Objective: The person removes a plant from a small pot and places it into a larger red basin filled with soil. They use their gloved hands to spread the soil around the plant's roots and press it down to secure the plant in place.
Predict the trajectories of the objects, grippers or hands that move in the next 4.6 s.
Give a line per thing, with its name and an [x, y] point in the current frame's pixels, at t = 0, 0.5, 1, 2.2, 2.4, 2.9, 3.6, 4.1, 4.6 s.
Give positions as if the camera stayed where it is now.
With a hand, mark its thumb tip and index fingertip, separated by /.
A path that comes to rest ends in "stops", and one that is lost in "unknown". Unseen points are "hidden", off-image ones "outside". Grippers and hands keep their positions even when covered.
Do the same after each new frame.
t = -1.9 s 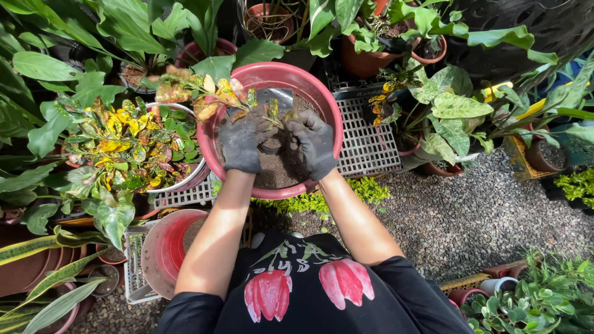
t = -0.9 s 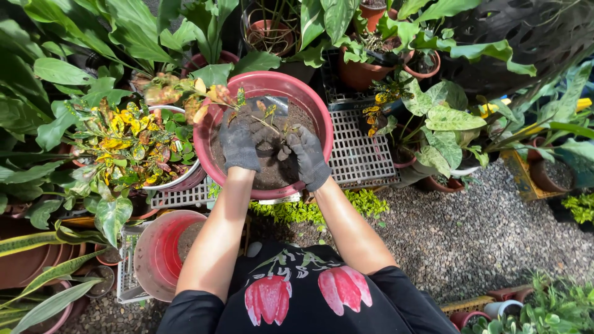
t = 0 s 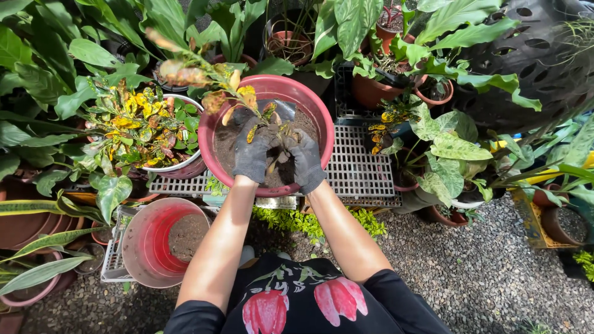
croton plant with yellow and green leaves: [230, 89] [206, 102] [225, 72] [298, 109] [297, 103] [285, 111] [286, 114] [280, 115] [281, 117]
left hand: [270, 131]/[267, 118] [251, 131]/[244, 121] [252, 119]/[250, 110] [283, 134]/[283, 128] [278, 136]/[274, 122] [276, 147]/[271, 135] [276, 155]/[274, 141] [280, 146]/[276, 142] [274, 145]/[274, 144]
right hand: [286, 138]/[285, 132] [344, 118]/[343, 116] [311, 114]/[311, 108] [288, 136]/[290, 125] [293, 132]/[295, 124] [286, 133]/[287, 121] [284, 137]/[288, 133] [284, 138]/[288, 126] [292, 145]/[288, 140]

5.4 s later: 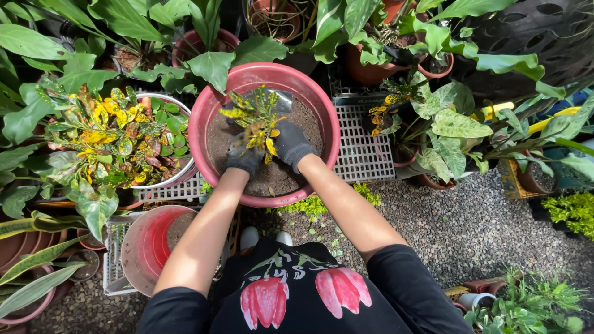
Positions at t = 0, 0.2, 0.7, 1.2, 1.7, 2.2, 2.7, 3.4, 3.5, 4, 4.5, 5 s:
croton plant with yellow and green leaves: [256, 119] [248, 124] [256, 114] [252, 127] [254, 113] [260, 103] [247, 99] [249, 97] [248, 94] [261, 100] stops
left hand: [262, 145]/[257, 132] [263, 143]/[254, 131] [252, 144]/[253, 138] [256, 140]/[254, 138] [257, 137]/[250, 130] [261, 150]/[261, 130] [263, 136]/[257, 131] [263, 120]/[255, 118] [263, 117]/[256, 114] [260, 143]/[254, 127] [259, 157]/[262, 146] [255, 156]/[260, 131]
right hand: [272, 140]/[273, 136] [271, 142]/[270, 131] [278, 138]/[272, 136] [273, 138]/[271, 128] [269, 131]/[270, 127] [277, 137]/[275, 129] [281, 132]/[279, 125] [282, 162]/[282, 154] [279, 148]/[281, 144] [282, 138]/[281, 131] [268, 138]/[271, 131] [278, 135]/[274, 128]

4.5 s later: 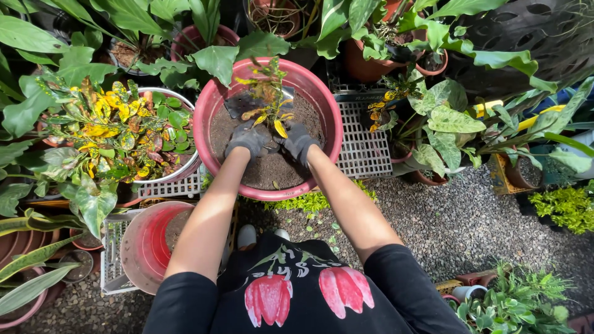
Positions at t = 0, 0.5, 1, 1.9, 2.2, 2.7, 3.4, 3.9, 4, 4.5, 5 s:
croton plant with yellow and green leaves: [267, 97] [269, 94] [266, 117] [268, 105] [266, 106] [269, 107] [277, 100] [280, 97] [275, 98] [271, 110] [271, 100]
left hand: [263, 155]/[266, 143] [259, 153]/[264, 129] [267, 137]/[266, 130] [258, 135]/[254, 124] [254, 138]/[251, 128] [246, 133]/[241, 130] [263, 134]/[261, 131] [271, 126]/[263, 111] [264, 127]/[257, 115] [267, 137]/[261, 132] [263, 127]/[264, 122]
right hand: [273, 136]/[275, 129] [285, 132]/[280, 126] [283, 133]/[280, 133] [286, 127]/[281, 126] [283, 130]/[279, 123] [278, 147]/[289, 117] [290, 130]/[284, 124] [286, 129]/[283, 124] [287, 128]/[283, 125] [280, 134]/[280, 137] [286, 129]/[282, 126]

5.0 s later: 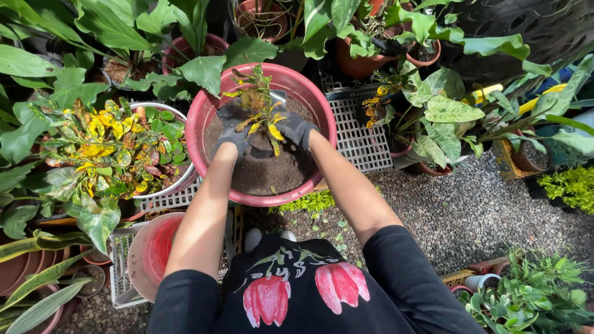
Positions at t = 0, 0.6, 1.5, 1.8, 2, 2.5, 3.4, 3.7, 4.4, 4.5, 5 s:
left hand: [253, 131]/[254, 125] [251, 146]/[247, 133] [268, 151]/[251, 131] [263, 141]/[260, 129] [266, 125]/[257, 120] [266, 122]/[254, 119] [241, 156]/[232, 155] [227, 162]/[211, 146] [249, 153]/[244, 142] [254, 152]/[247, 138] [256, 130]/[252, 126]
right hand: [276, 131]/[272, 128] [273, 129]/[272, 137] [288, 158]/[283, 140] [278, 183]/[280, 157] [279, 176]/[278, 162] [286, 125]/[284, 120] [270, 174]/[274, 165] [249, 190]/[244, 183] [269, 177]/[267, 174] [275, 173]/[276, 170] [279, 126]/[274, 130]

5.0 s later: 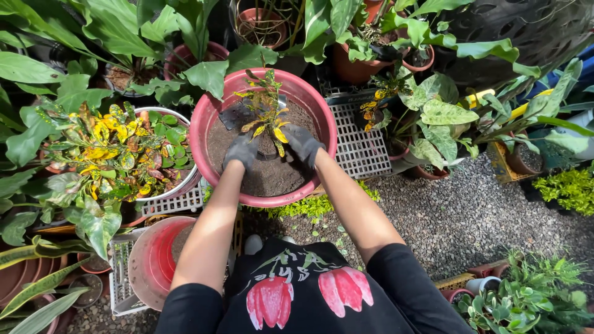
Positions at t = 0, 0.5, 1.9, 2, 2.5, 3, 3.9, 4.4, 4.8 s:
croton plant with yellow and green leaves: [265, 109] [265, 120] [259, 111] [258, 108] [262, 110] [262, 107] [259, 101] [239, 105] [262, 104]
left hand: [259, 133]/[254, 129] [253, 144]/[253, 140] [261, 140]/[256, 131] [261, 139]/[255, 129] [263, 138]/[255, 127] [260, 136]/[253, 125] [263, 135]/[258, 129] [258, 130]/[258, 127] [259, 141]/[253, 128]
right hand: [281, 128]/[276, 132] [280, 135]/[272, 135] [278, 136]/[273, 130] [276, 137]/[273, 129] [282, 142]/[279, 128] [285, 130]/[284, 127] [272, 182]/[275, 164] [278, 122]/[278, 117] [273, 130]/[270, 131]

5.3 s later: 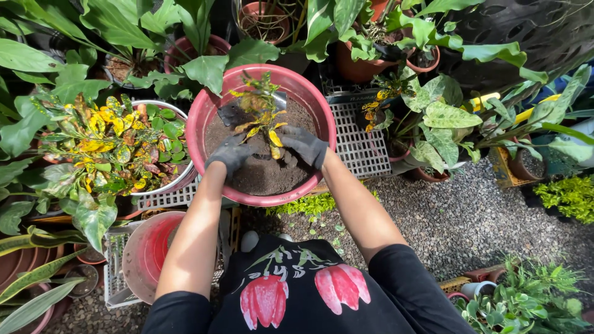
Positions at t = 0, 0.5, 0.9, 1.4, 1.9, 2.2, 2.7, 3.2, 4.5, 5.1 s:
croton plant with yellow and green leaves: [263, 109] [258, 111] [261, 111] [263, 108] [257, 130] [259, 120] [263, 118] [261, 115] [263, 114] [266, 118]
left hand: [250, 150]/[254, 139] [260, 154]/[254, 142] [254, 146]/[253, 138] [256, 138]/[254, 127] [251, 149]/[255, 137] [254, 139]/[253, 132] [256, 150]/[257, 138] [257, 148]/[257, 136] [250, 150]/[253, 142] [245, 151]/[252, 141]
right hand: [276, 139]/[271, 134] [266, 148]/[270, 134] [275, 139]/[272, 130] [279, 127]/[277, 137] [273, 147]/[271, 141] [273, 143]/[271, 140] [279, 138]/[275, 137] [271, 139]/[271, 137] [276, 140]/[273, 135] [281, 140]/[278, 138]

